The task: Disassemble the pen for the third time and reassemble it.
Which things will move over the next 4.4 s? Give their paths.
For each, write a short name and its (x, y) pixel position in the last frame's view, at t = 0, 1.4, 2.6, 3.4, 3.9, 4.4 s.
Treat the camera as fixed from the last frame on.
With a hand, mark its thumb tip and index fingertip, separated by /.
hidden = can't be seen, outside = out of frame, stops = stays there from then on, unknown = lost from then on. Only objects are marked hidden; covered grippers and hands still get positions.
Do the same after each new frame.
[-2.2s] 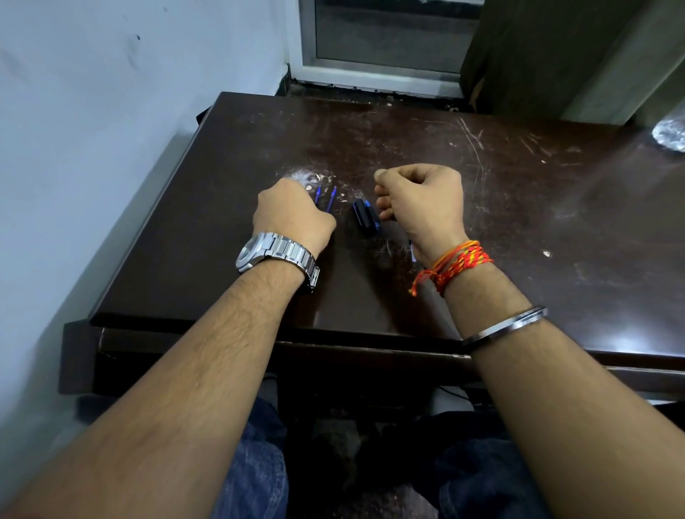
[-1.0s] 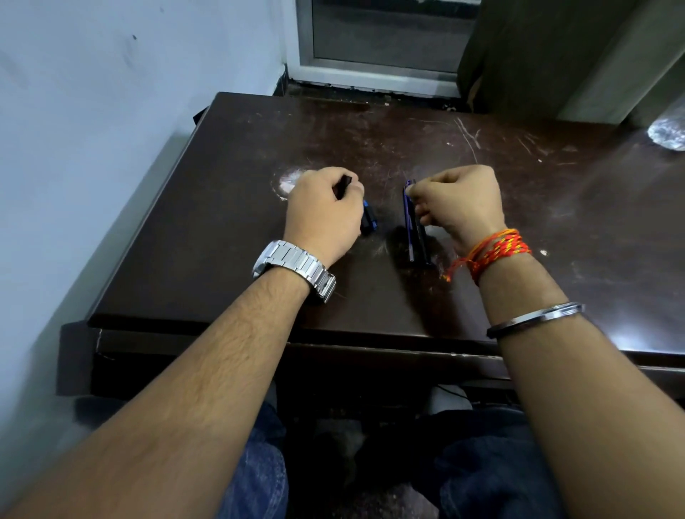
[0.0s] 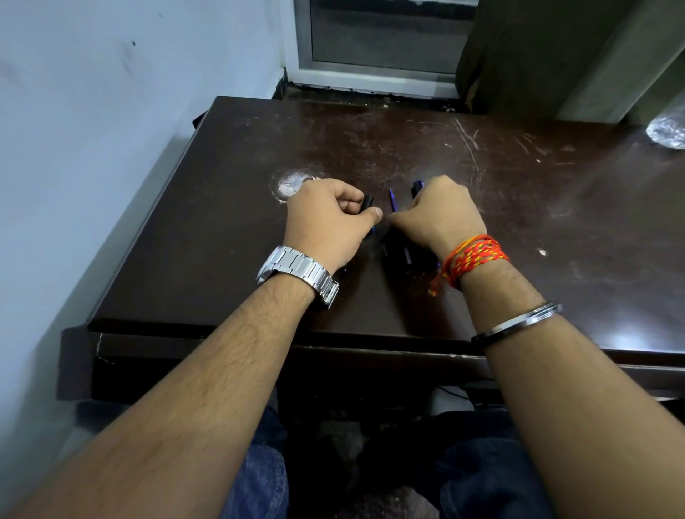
black pen barrel: (365, 205) (353, 220) (368, 239) (354, 233) stops
blue ink refill: (397, 217) (356, 163) (383, 183) hidden hidden hidden
black pen grip with blue tip: (368, 219) (368, 219) (406, 137) (366, 160) stops
left hand: (380, 209)/(366, 199) (372, 194)/(356, 185) (391, 216)/(373, 205) (377, 195)/(365, 186) (375, 197)/(366, 186) (383, 196)/(364, 186)
right hand: (389, 213)/(416, 213) (390, 160)/(386, 193) (406, 144)/(399, 144) (370, 165)/(365, 169) (362, 165)/(365, 176) (362, 175)/(394, 177)

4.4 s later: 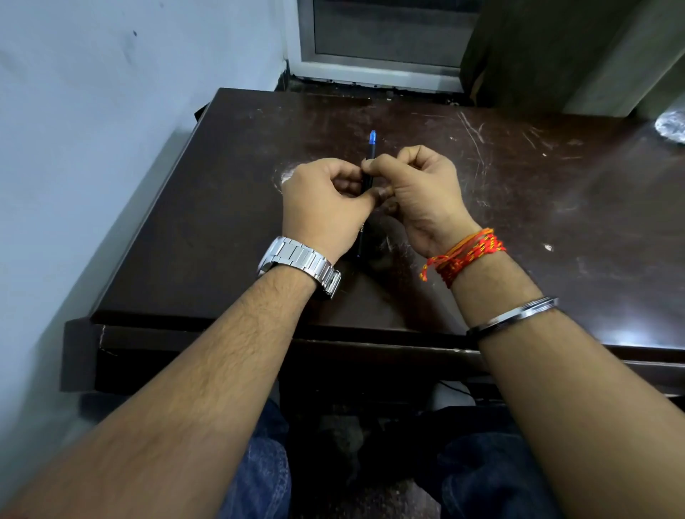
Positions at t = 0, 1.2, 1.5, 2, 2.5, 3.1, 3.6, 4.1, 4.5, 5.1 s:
black pen barrel: (362, 227) (371, 190) (379, 192) (386, 200) (379, 196) (377, 195) (377, 193) (377, 196) (379, 188) (373, 222)
black pen grip with blue tip: (370, 154) (376, 156) (383, 160) (393, 169) (384, 167) (383, 165) (385, 164) (389, 163) (384, 160) (376, 165)
left hand: (387, 189)/(369, 178) (385, 187)/(368, 169) (394, 194)/(379, 174) (395, 200)/(382, 179) (392, 196)/(371, 173) (390, 194)/(367, 171) (391, 195)/(369, 171) (390, 196)/(368, 171) (391, 188)/(380, 191) (377, 192)/(384, 192)
right hand: (367, 168)/(399, 169) (364, 167)/(383, 167) (373, 170)/(383, 168) (374, 177)/(391, 176) (375, 177)/(379, 177) (372, 183)/(376, 179) (367, 172)/(378, 171) (365, 181)/(376, 177) (376, 171)/(373, 170) (376, 169)/(366, 174)

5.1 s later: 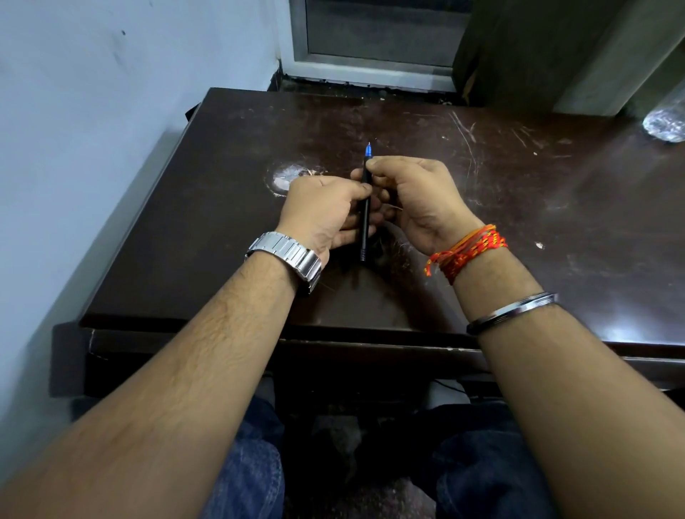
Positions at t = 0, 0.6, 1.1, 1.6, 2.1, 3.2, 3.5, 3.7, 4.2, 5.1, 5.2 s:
black pen barrel: (365, 222) (368, 222) (360, 225) (328, 199) (331, 206) (365, 230) (364, 225) (364, 225) (355, 208) (413, 218) (413, 217)
black pen grip with blue tip: (367, 164) (366, 158) (369, 159) (316, 131) (328, 145) hidden hidden hidden hidden hidden hidden
black pen cap with blue clip: hidden hidden hidden (350, 208) (348, 204) (374, 153) (373, 150) (371, 150) (356, 137) (410, 189) (411, 189)
left hand: (369, 191)/(376, 191) (379, 190)/(379, 194) (382, 190)/(372, 200) (334, 153)/(329, 166) (345, 169)/(337, 179) (379, 200)/(379, 203) (373, 190)/(380, 198) (369, 189)/(378, 204) (363, 175)/(373, 183) (365, 191)/(357, 195) (366, 195)/(357, 197)
right hand: (368, 168)/(357, 174) (364, 166)/(352, 161) (357, 169)/(354, 170) (375, 155)/(367, 177) (350, 214)/(363, 214) (374, 163)/(372, 134) (373, 166)/(368, 127) (372, 163)/(365, 126) (362, 173)/(364, 141) (402, 215)/(426, 204) (399, 215)/(427, 201)

